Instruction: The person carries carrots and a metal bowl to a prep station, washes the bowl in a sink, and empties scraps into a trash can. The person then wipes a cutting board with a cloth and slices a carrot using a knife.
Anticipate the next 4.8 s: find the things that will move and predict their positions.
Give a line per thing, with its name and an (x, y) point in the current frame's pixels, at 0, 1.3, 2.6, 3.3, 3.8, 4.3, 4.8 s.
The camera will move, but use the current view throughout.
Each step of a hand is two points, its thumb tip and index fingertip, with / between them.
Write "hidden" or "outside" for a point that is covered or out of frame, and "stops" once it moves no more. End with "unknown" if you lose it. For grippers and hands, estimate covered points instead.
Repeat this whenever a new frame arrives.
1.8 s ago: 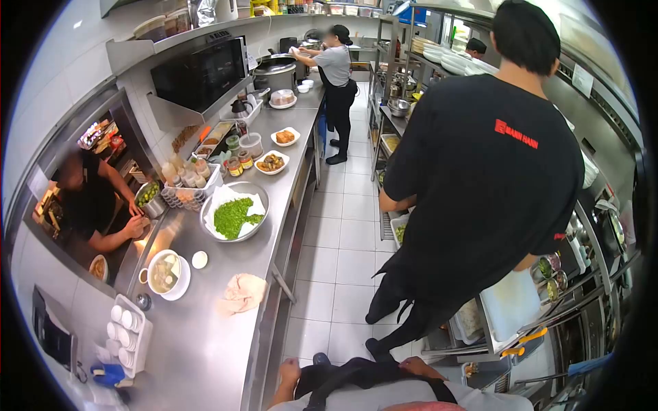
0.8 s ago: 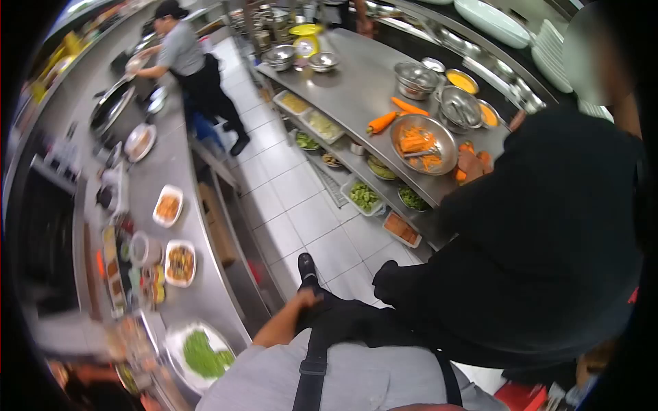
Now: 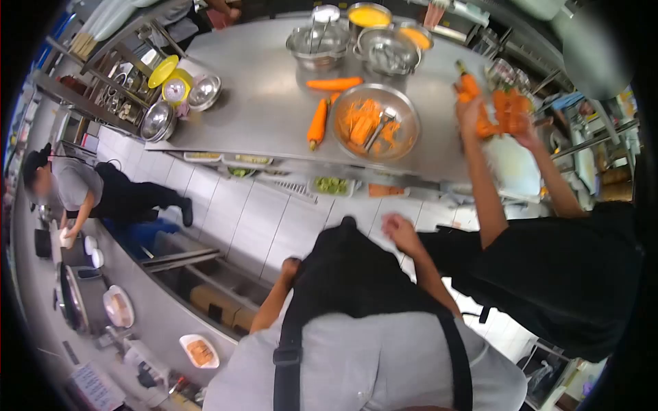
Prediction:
metal bowl with shredded carrot and peeler: (375, 123) (387, 129) (388, 133) (395, 126) (221, 131) (129, 174) (115, 156)
bunch of whole carrots: (325, 106) (336, 92) (288, 114) (218, 146) (133, 204) (91, 237) (66, 250)
left hand: (300, 259)/(298, 259) (326, 103)/(323, 83) (294, 108)/(297, 108) (194, 155)/(212, 132) (119, 214)/(125, 195) (81, 233)/(84, 226) (59, 246)/(58, 242)
right hand: (387, 223)/(384, 219) (413, 157)/(429, 158) (303, 119)/(314, 105) (411, 150)/(425, 144) (241, 140)/(248, 125) (135, 156)/(135, 151) (116, 148)/(118, 143)

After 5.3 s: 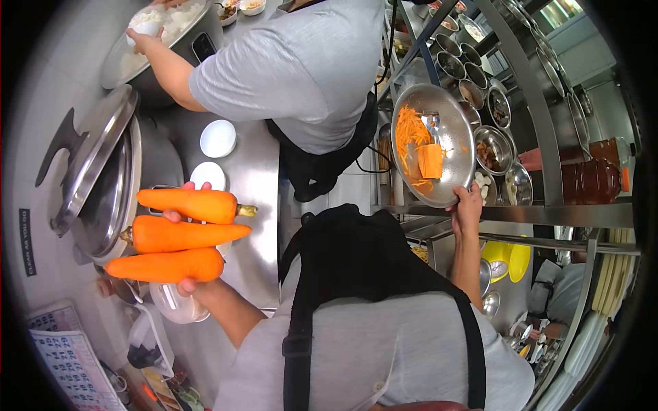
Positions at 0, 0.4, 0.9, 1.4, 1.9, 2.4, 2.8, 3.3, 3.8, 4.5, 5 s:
metal bowl with shredded carrot and peeler: (433, 145) (438, 135) (439, 134) (438, 136) (426, 127) (408, 112) (410, 85) (392, 52) (378, 57) (348, 11) outside
bunch of whole carrots: (183, 234) (182, 220) (194, 202) (191, 189) (180, 186) (174, 162) (220, 92) outside outside outside outside
left hand: (189, 286)/(167, 208) (190, 275)/(170, 192) (212, 271)/(186, 177) (200, 267)/(187, 164) (185, 250)/(178, 168) (177, 224)/(179, 141) (216, 132)/(217, 78) outside outside outside outside
right hand: (456, 187)/(459, 178) (460, 175)/(461, 168) (462, 172)/(463, 167) (461, 173)/(462, 166) (451, 164)/(454, 155) (436, 148)/(438, 140) (440, 115)/(442, 109) (422, 78)/(424, 72) (406, 71)/(407, 67) (374, 9)/(372, 11) outside

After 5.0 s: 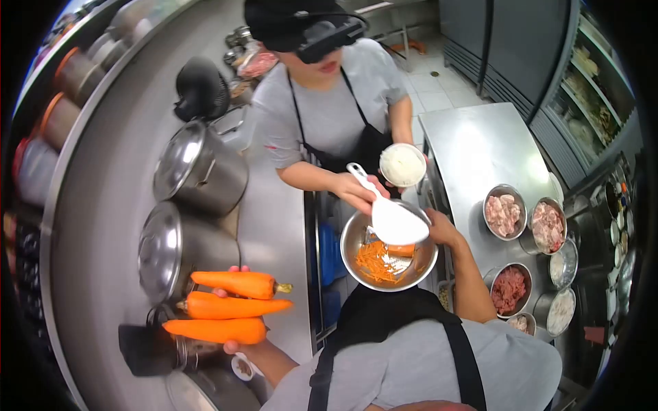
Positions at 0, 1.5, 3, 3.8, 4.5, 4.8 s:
metal bowl with shredded carrot and peeler: (389, 250) (442, 94) (470, 99) (479, 109) stops
bunch of whole carrots: (228, 306) (287, 17) (428, 5) (535, 125) (525, 176) (525, 176)
left hand: (230, 346)/(220, 288) (302, 19)/(317, 9) outside/(434, 6) (527, 126)/(534, 137) (540, 174)/(553, 153) (555, 305)/(573, 304)
right hand: (425, 227)/(422, 215) (455, 112)/(470, 115) (460, 121)/(464, 130) (406, 196)/(400, 201) (366, 256)/(365, 256) (368, 317)/(366, 314)

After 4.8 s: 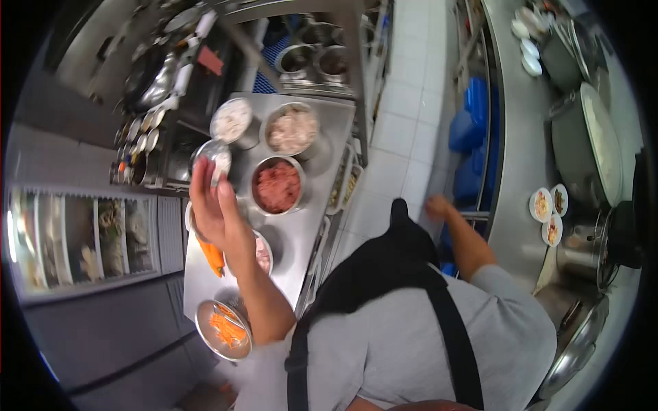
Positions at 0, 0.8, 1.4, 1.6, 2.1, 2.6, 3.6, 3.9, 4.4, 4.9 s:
left hand: (223, 181)/(201, 162) (302, 14)/(308, 11) (334, 25)/(337, 25) (332, 25)/(337, 28) (325, 37)/(327, 41) (333, 23)/(338, 28) (325, 26)/(331, 30) (330, 13)/(331, 18) (328, 23)/(334, 30) (326, 36)/(324, 43)
right hand: (425, 205)/(426, 209) (411, 6)/(407, 9) outside outside outside outside outside stops

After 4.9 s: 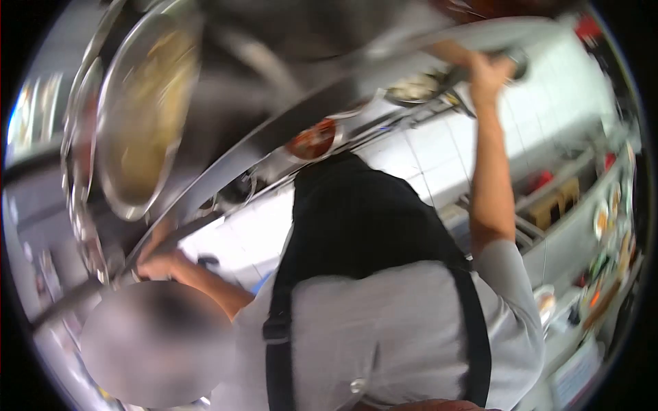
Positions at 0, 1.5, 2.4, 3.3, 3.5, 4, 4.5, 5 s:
metal bowl with shredded carrot and peeler: (125, 239) (125, 239) (125, 239) (125, 239) (125, 239) (125, 239) (120, 241) (108, 243)
bunch of whole carrots: hidden hidden (135, 212) (135, 212) (135, 212) (135, 212) (135, 204) (138, 188)
left hand: (134, 253)/(144, 238) (143, 236)/(144, 221) (164, 255)/(156, 241) (165, 286)/(167, 282) (162, 289)/(164, 286) (123, 257)/(127, 254) (120, 248)/(121, 249) (111, 254)/(111, 254)
right hand: (464, 42)/(468, 59) (482, 31)/(474, 35) (371, 151)/(384, 146) (226, 239)/(230, 239) (218, 237)/(222, 238) (135, 258)/(135, 252) (143, 233)/(141, 225) (130, 197)/(127, 189)

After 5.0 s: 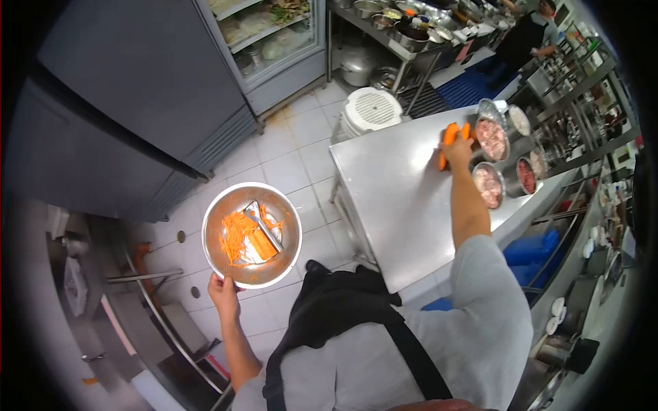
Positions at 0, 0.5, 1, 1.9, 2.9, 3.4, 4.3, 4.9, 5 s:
metal bowl with shredded carrot and peeler: (252, 235) (290, 146) (328, 124) (397, 186) stops
bunch of whole carrots: (452, 142) (443, 151) (433, 177) (366, 237) (177, 270) (163, 354) outside stops
single whole carrot: hidden hidden (442, 144) (442, 144) (416, 173) (195, 345) outside outside outside
left hand: (228, 273)/(230, 274) (249, 170)/(251, 173) (288, 111)/(286, 114) (384, 116)/(382, 106) (439, 157)/(448, 172) (181, 362)/(181, 355) outside (224, 402)/(234, 407) (241, 370)/(250, 371)
right hand: (441, 144)/(460, 130) (432, 164)/(446, 149) (414, 192)/(431, 176) (354, 234)/(390, 249) (176, 269)/(175, 285) (160, 353)/(162, 363) outside (199, 359)/(203, 360) (194, 348)/(198, 348)

